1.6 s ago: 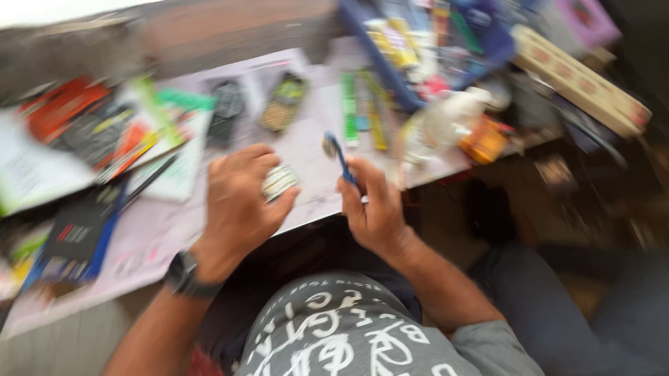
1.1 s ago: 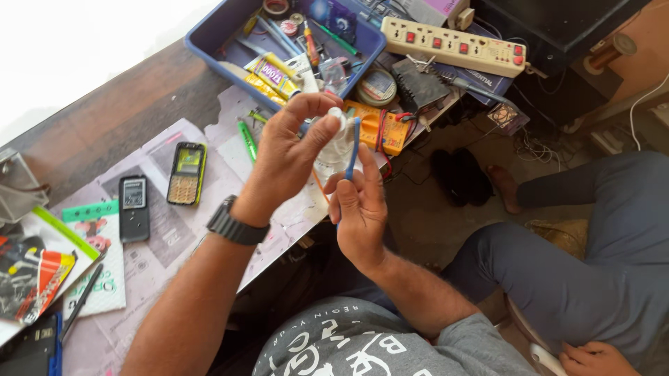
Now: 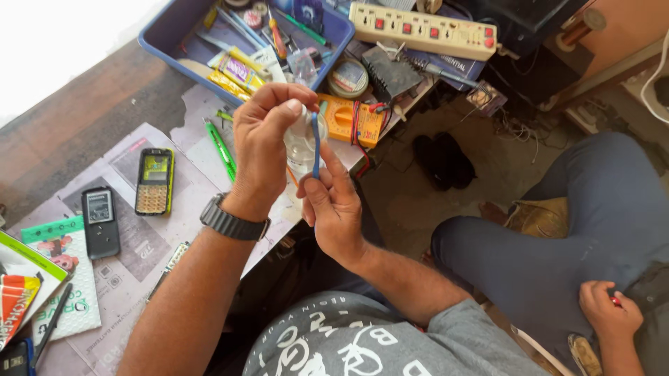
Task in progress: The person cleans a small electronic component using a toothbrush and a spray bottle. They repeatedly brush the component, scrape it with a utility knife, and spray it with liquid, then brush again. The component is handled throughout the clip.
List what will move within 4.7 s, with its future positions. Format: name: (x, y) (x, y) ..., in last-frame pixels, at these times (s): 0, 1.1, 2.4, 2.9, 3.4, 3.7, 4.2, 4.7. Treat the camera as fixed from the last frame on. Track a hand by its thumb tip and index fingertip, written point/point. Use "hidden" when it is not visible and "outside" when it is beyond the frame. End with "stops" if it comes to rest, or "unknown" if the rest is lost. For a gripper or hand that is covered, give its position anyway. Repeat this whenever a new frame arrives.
blue toothbrush: (317, 162) (227, 191) (198, 119) (255, 227) (251, 228) stops
green utility knife: (222, 150) (222, 150) (196, 130) (231, 250) stops
small phone circuit board: (170, 267) (170, 267) (150, 255) (156, 257) stops
left hand: (292, 105)/(307, 101) (185, 238)/(142, 213) (193, 247)/(168, 234) (196, 249)/(172, 238) (198, 249)/(176, 240) (197, 250)/(176, 240) (194, 252)/(176, 240) (200, 244)/(183, 239)
right hand: (311, 184)/(324, 144) (236, 203)/(226, 188) (213, 135)/(195, 107) (249, 251)/(246, 238) (244, 251)/(239, 235) (244, 252)/(239, 235) (243, 252)/(239, 238) (239, 254)/(235, 241)

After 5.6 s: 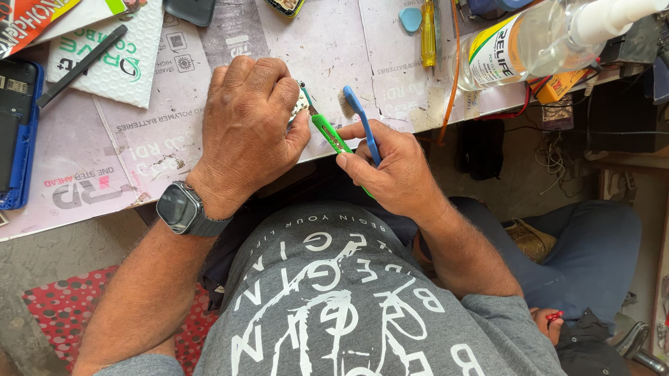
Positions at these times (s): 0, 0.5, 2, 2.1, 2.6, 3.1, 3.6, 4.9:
blue toothbrush: (369, 136) (371, 138) (349, 139) (347, 140) (344, 139) (364, 144) (384, 114) (381, 116)
green utility knife: (340, 148) (346, 142) (375, 66) stops
left hand: (305, 113)/(292, 95) (304, 109)/(295, 96) (297, 108)/(297, 104) stops
right hand: (342, 160)/(339, 137) (348, 157)/(348, 132) (353, 164)/(346, 127) (351, 164)/(344, 129) (348, 162)/(339, 128) (368, 157)/(361, 125) (383, 126)/(361, 104) (366, 130)/(353, 110)

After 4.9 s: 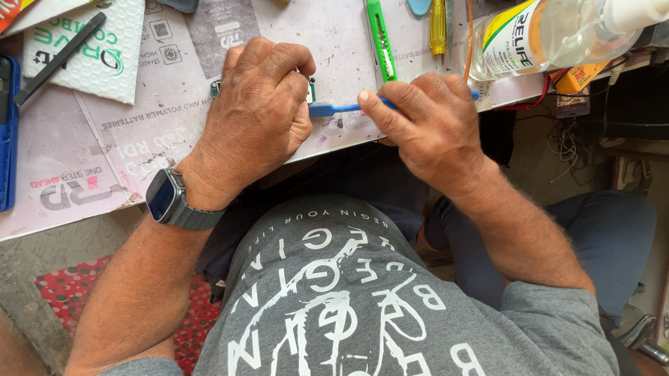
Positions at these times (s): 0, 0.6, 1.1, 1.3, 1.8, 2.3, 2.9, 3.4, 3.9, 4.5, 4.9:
right hand: (374, 119)/(360, 97) (381, 113)/(361, 93) (379, 110)/(363, 90) (384, 108)/(364, 88) (376, 112)/(363, 93) stops

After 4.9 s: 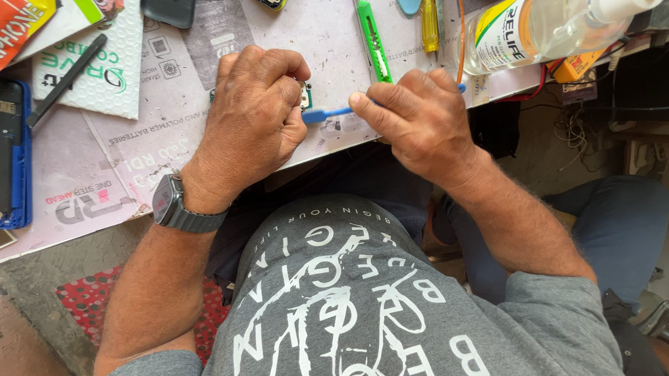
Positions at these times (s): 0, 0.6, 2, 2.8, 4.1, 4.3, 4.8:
blue toothbrush: (382, 103) (383, 101) (382, 101) (378, 79) stops

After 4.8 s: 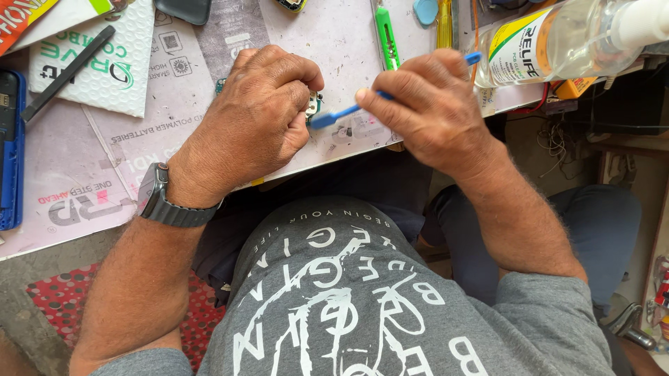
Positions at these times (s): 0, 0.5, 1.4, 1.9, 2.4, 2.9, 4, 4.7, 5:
blue toothbrush: (393, 92) (392, 95) (389, 100) (390, 100) (390, 100) (387, 108) hidden (427, 14) (427, 14)
right hand: (377, 113)/(363, 96) (371, 112)/(358, 95) (372, 111)/(357, 99) (374, 110)/(360, 98) (372, 113)/(361, 98) (371, 120)/(356, 106) outside (392, 105)/(405, 77) (388, 95)/(406, 64)

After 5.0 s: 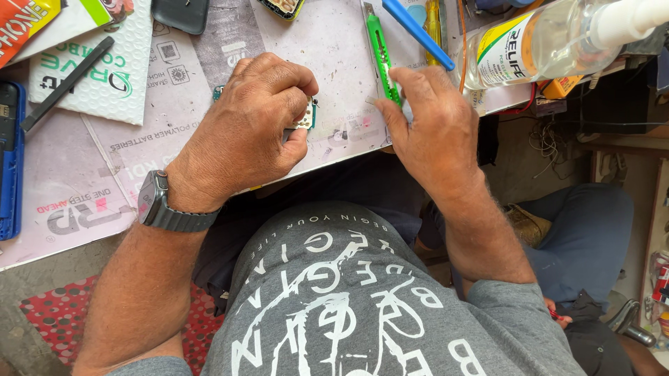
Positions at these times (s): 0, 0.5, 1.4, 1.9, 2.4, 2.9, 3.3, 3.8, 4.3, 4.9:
green utility knife: (383, 62) (386, 71) (403, 181) (379, 139) (369, 147) (351, 165) stops
right hand: (379, 102)/(395, 72) (398, 98)/(405, 80) (402, 258)/(394, 175) (369, 144)/(362, 122) (358, 151)/(365, 136) (346, 161)/(355, 151) (340, 161)/(347, 151) stops

